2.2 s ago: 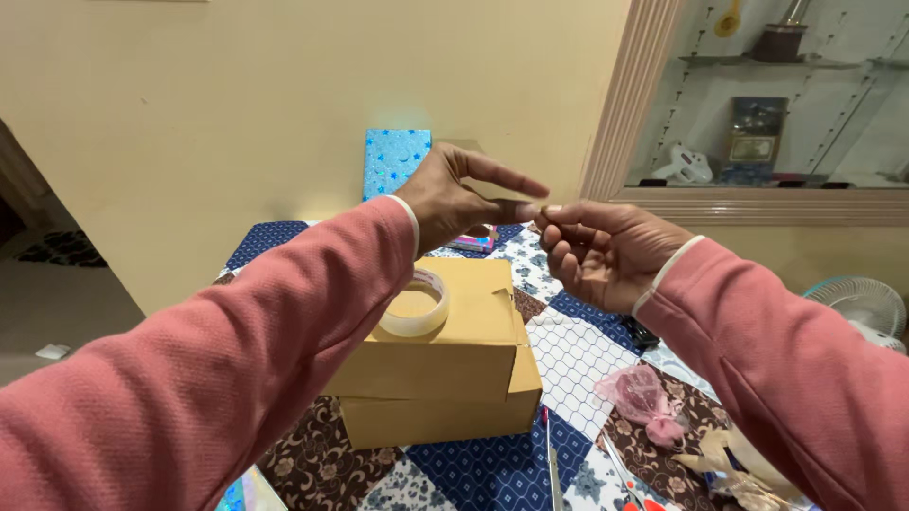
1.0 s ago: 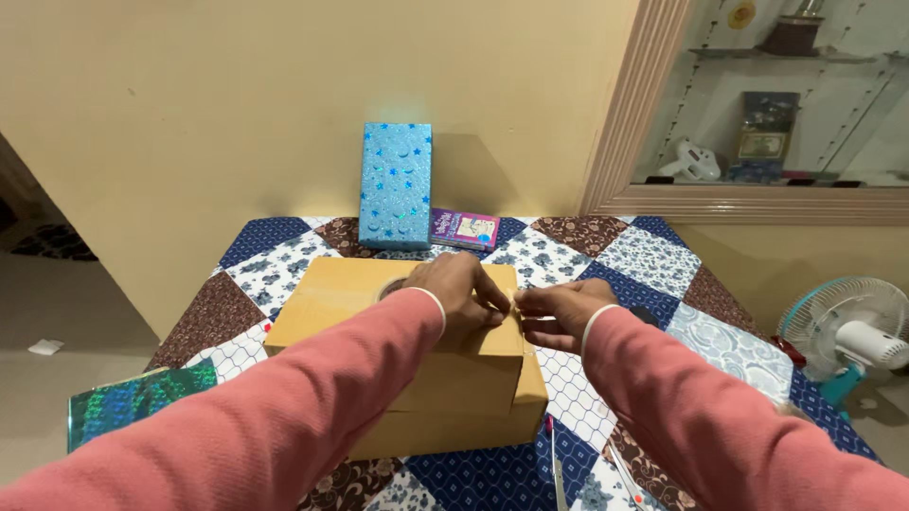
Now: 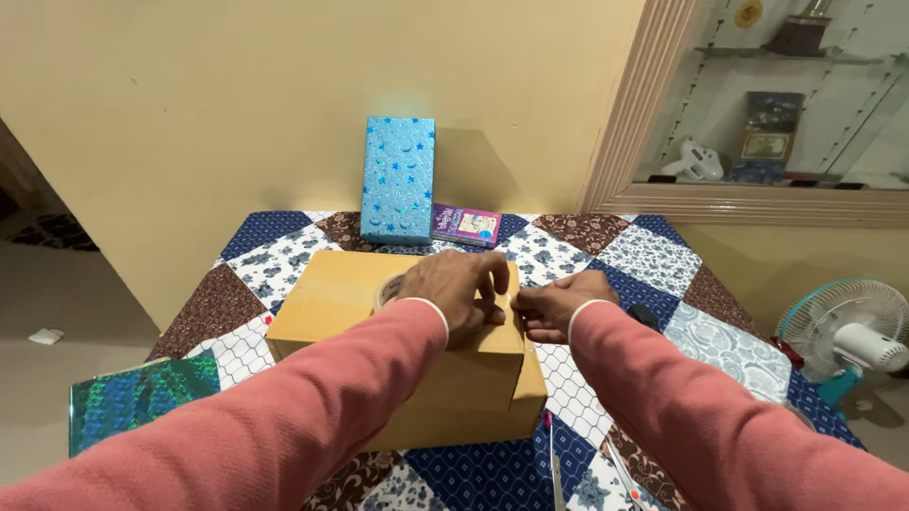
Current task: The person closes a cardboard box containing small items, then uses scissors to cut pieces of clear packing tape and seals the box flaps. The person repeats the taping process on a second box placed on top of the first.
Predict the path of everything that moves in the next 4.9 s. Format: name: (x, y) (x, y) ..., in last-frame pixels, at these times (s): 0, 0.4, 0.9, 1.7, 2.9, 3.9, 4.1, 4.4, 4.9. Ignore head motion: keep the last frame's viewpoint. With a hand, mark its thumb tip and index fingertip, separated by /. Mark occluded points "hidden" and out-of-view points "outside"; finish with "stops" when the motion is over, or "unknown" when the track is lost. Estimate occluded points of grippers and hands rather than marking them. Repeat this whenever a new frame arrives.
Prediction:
roll of clear tape: (391, 292) (391, 292) (391, 292) (391, 292) (385, 323) (215, 433) (292, 403) (517, 326) (534, 301)
brown cardboard box with taped seam: (398, 329) (398, 329) (398, 329) (398, 329) (395, 332) (371, 338) (371, 338) (423, 335) (455, 310)
left hand: (504, 316)/(502, 295) (504, 315)/(501, 300) (489, 315)/(496, 314) (499, 316)/(493, 316) (470, 336)/(439, 272) (429, 437)/(385, 320) (425, 413)/(389, 306) (344, 294)/(310, 301) (360, 282)/(353, 301)
right hand: (518, 295)/(526, 303) (525, 292)/(529, 300) (530, 302)/(531, 307) (543, 335)/(524, 297) (516, 299)/(523, 317) (422, 368)/(445, 344) (463, 348)/(470, 335) (575, 307)/(568, 309) (576, 285)/(564, 290)

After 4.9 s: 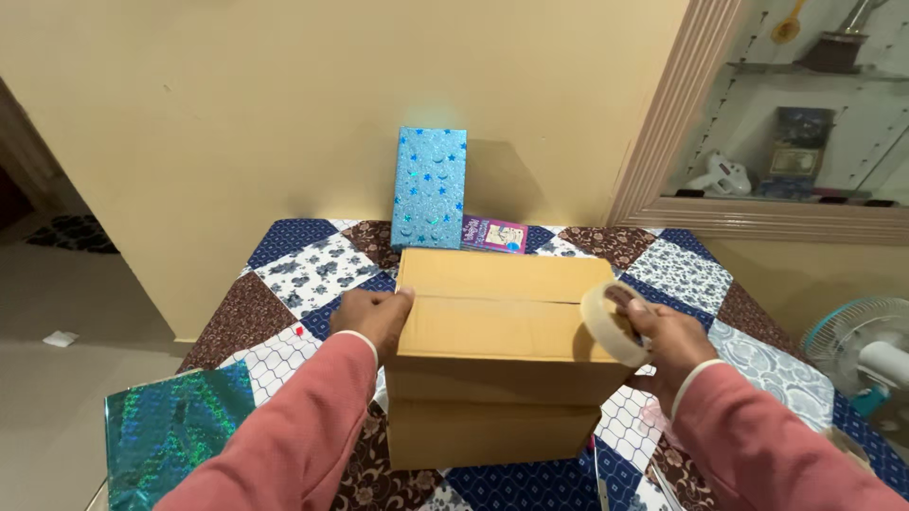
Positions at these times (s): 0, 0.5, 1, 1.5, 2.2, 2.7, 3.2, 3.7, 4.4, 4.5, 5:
roll of clear tape: (616, 324) (619, 332) (686, 381) (663, 351) (544, 325) (546, 328) stops
left hand: (409, 293)/(399, 312) (392, 293)/(391, 317) (396, 305)/(396, 313) (409, 321)/(393, 322) (419, 310)/(371, 280) (487, 340)/(424, 276) stops
right hand: (636, 303)/(619, 308) (642, 316)/(624, 314) (711, 372)/(694, 365) (676, 327)/(655, 318) (549, 297)/(553, 288) (549, 300)/(554, 289) (551, 305)/(553, 296) (550, 306)/(551, 298) (552, 308)/(555, 299) (553, 308)/(556, 298) (551, 305)/(556, 291)

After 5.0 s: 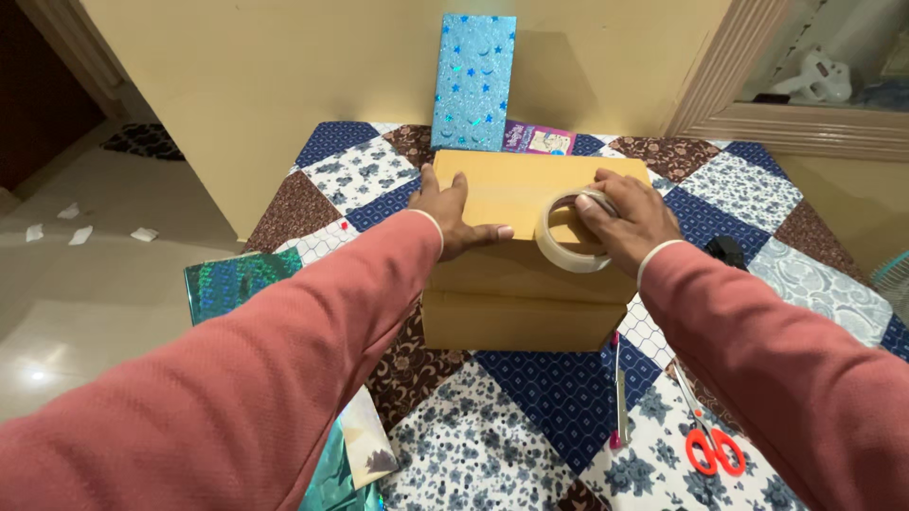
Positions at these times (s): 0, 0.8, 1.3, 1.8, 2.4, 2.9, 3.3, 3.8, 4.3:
roll of clear tape: (577, 230) (639, 170) (711, 211) (688, 110) outside outside outside outside outside
left hand: (510, 234)/(452, 170) (507, 230)/(454, 167) (472, 191)/(451, 164) (684, 109)/(670, 59) (669, 49)/outside (616, 39)/outside (624, 31)/outside outside outside/(641, 22)
right hand: (582, 201)/(589, 190) (665, 159)/(643, 159) (741, 192)/(718, 191) (714, 66)/(671, 71) outside outside outside outside outside

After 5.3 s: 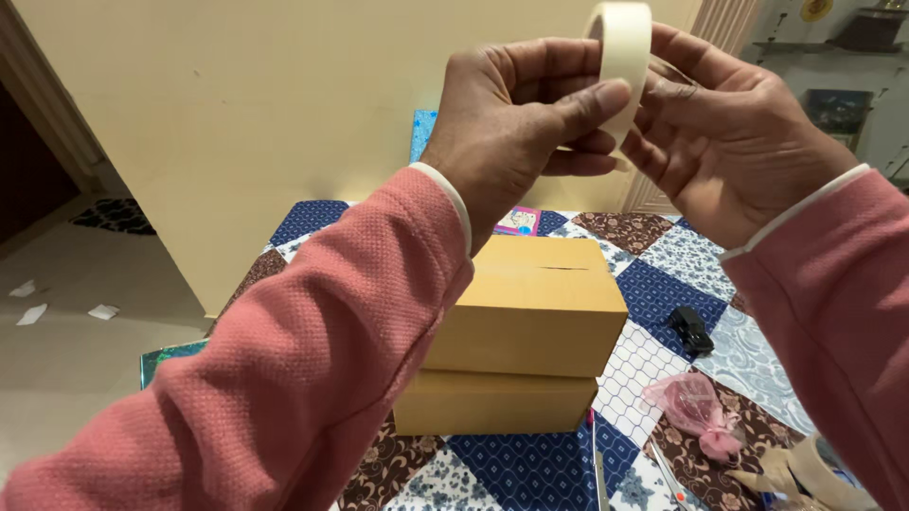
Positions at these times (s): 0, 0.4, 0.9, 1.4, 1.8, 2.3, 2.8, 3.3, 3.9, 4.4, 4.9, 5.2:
roll of clear tape: (619, 78) (606, 72) (601, 77) (610, 67) (610, 66) (595, 79) (596, 103) (593, 101) (597, 84) (607, 73) (592, 123) (610, 110)
left hand: (615, 88)/(615, 61) (599, 21)/(606, 29) (588, 36)/(604, 28) (602, 16)/(608, 22) (595, 7)/(612, 24) (587, 14)/outside (589, 39)/(591, 24) (585, 48)/(584, 27) (570, 41)/(593, 4) (574, 55)/(602, 39) (607, 54)/(575, 92) (618, 52)/(604, 95)
right hand: (653, 80)/(627, 31) (658, 82)/(626, 66) (660, 66)/(627, 56) (659, 70)/(630, 55) (656, 75)/(627, 58) (651, 75)/(621, 61) (648, 75)/(615, 74) (645, 87)/(619, 73) (643, 90)/(621, 68) (645, 87)/(623, 62) (677, 89)/(633, 72) (688, 53)/(641, 52)

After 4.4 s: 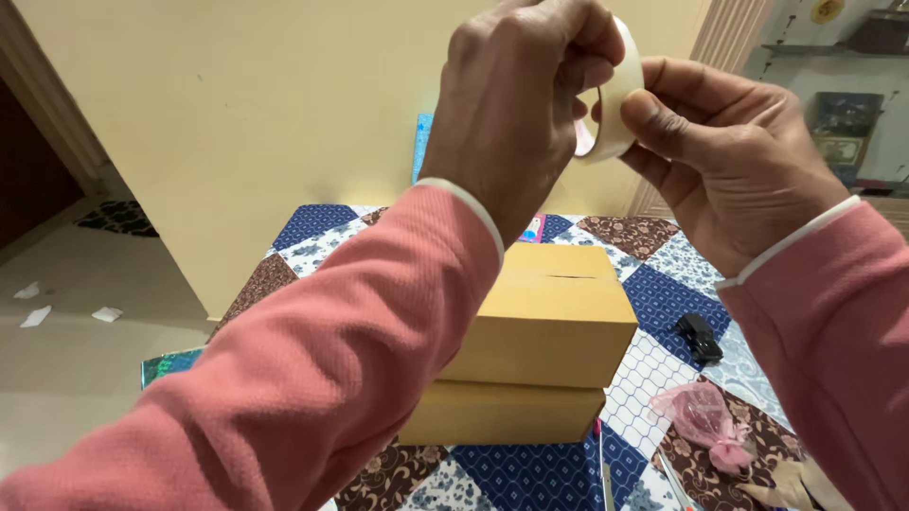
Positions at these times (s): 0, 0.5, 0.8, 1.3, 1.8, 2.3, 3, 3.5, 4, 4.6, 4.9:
roll of clear tape: (608, 89) (593, 137) (612, 126) (606, 139) (567, 116) (527, 146) (547, 128) (545, 124) (551, 94) (558, 111) (559, 111)
left hand: (575, 71)/(603, 56) (608, 71)/(577, 106) (619, 70)/(606, 110) (600, 85)/(588, 131) (495, 78)/(518, 118) (452, 94)/(511, 142) (570, 147)/(572, 141) (576, 133)/(578, 126) (581, 146)/(592, 113) (590, 114)/(593, 115) (562, 80)/(575, 102)
right hand: (647, 103)/(624, 78) (679, 105)/(634, 87) (690, 70)/(642, 68) (674, 71)/(622, 74) (623, 139)/(596, 103) (587, 148)/(568, 105) (588, 89)/(574, 78) (589, 95)/(549, 88) (611, 69)/(578, 72) (603, 63)/(558, 86) (606, 84)/(565, 101)

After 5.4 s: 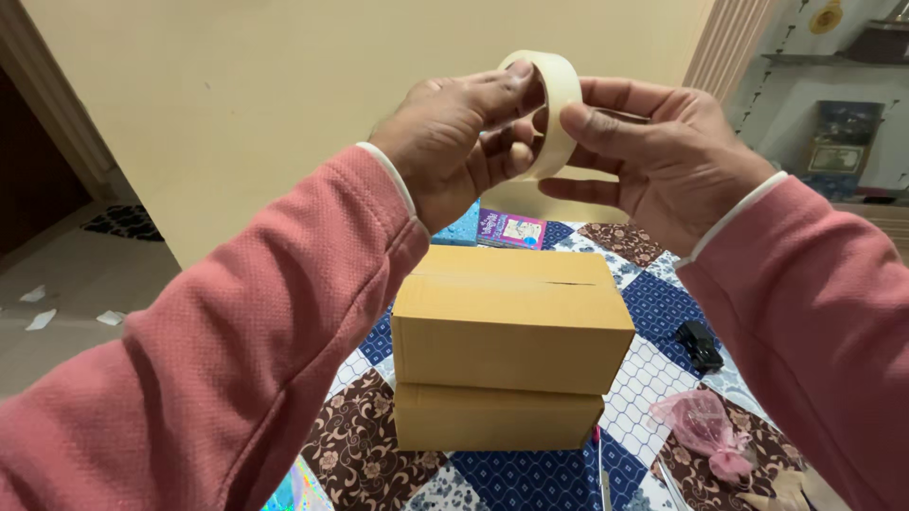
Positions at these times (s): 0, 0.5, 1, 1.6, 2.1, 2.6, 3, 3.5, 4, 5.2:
roll of clear tape: (541, 114) (559, 89) (551, 103) (557, 88) (578, 106) (593, 107) (566, 101) (557, 95) stops
left hand: (522, 66)/(544, 80) (564, 95)/(572, 104) (576, 96)/(574, 109) (585, 95)/(582, 68) (600, 127)/(599, 70) (611, 110)/(618, 97) (587, 76)/(591, 84) (579, 73)/(579, 79) (583, 77)/(590, 77) (585, 91)/(585, 70)
right hand: (579, 107)/(550, 97) (601, 73)/(573, 58) (597, 64)/(570, 63) (608, 52)/(584, 28) (613, 48)/(579, 40) (616, 40)/(580, 27) (602, 59)/(562, 63) (607, 73)/(567, 70) (613, 79)/(573, 71) (618, 65)/(560, 70)

